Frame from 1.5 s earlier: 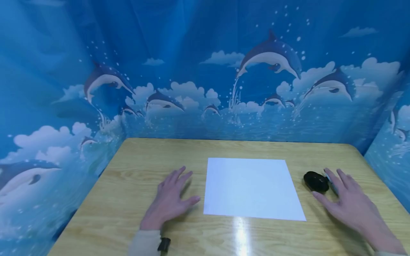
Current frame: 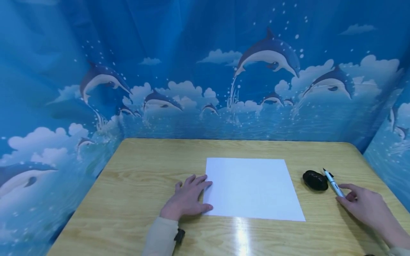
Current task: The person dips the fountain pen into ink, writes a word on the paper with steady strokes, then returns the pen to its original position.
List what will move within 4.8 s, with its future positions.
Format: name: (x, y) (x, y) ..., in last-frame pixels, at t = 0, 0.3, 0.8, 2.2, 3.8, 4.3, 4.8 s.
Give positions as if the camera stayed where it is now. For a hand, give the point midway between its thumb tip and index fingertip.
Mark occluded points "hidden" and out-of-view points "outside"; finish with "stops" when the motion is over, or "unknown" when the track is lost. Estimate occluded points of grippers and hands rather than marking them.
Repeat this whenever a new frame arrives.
right hand: (339, 192) (340, 191) (341, 191) (339, 193) (329, 181) stops

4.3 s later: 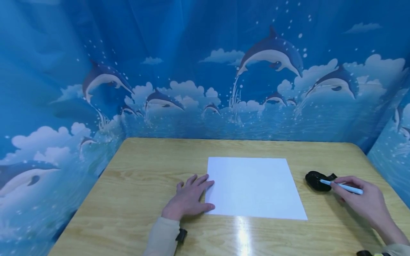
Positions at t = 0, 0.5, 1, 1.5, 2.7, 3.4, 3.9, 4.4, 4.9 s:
light blue fountain pen: (340, 186) (339, 186) (336, 185) (336, 182) (337, 183) (318, 177) (291, 176) (274, 172) (259, 169)
right hand: (331, 183) (329, 184) (325, 183) (323, 180) (321, 181) (298, 170) (272, 170) (257, 169) (244, 168)

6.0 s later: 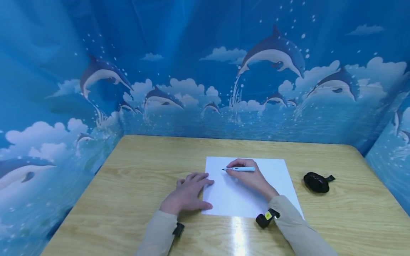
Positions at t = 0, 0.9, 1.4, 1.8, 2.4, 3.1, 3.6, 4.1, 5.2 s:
light blue fountain pen: (239, 169) (228, 168) (227, 169) (227, 169) (228, 169) (232, 169) (236, 169) (240, 170) (246, 170)
right hand: (226, 169) (217, 169) (215, 171) (215, 171) (217, 172) (221, 172) (224, 171) (229, 172) (235, 172)

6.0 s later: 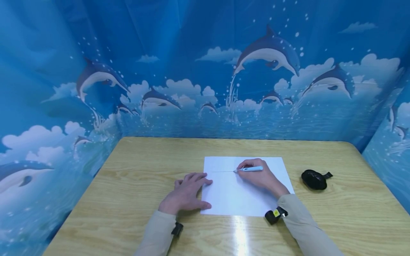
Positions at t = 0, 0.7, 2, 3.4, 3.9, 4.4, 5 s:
light blue fountain pen: (249, 169) (253, 169) (264, 171) (277, 172) (281, 173) (285, 174) (290, 174)
right hand: (237, 172) (241, 171) (251, 171) (264, 171) (268, 172) (272, 173) (277, 174)

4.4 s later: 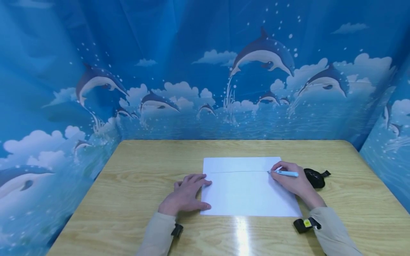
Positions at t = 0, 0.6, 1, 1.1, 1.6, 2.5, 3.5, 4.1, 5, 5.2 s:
light blue fountain pen: (283, 173) (288, 174) (289, 174) (291, 174) (291, 168) (253, 158) (253, 157) (253, 158) (254, 161) (254, 162)
right hand: (271, 172) (275, 173) (278, 173) (279, 173) (277, 166) (242, 159) (243, 157) (243, 160) (243, 165) (243, 166)

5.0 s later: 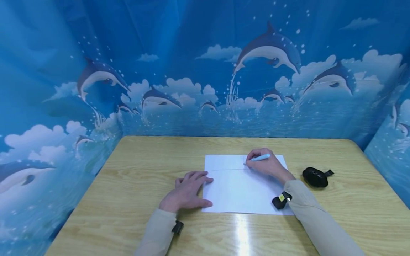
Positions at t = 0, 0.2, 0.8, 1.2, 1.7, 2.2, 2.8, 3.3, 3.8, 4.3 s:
light blue fountain pen: (257, 159) (257, 160) (257, 162) (256, 163) (255, 165) (255, 167) (253, 170) (252, 173) (250, 175) (249, 178)
right hand: (246, 163) (246, 165) (246, 168) (245, 169) (244, 171) (243, 173) (242, 176) (240, 179) (238, 184) (237, 187)

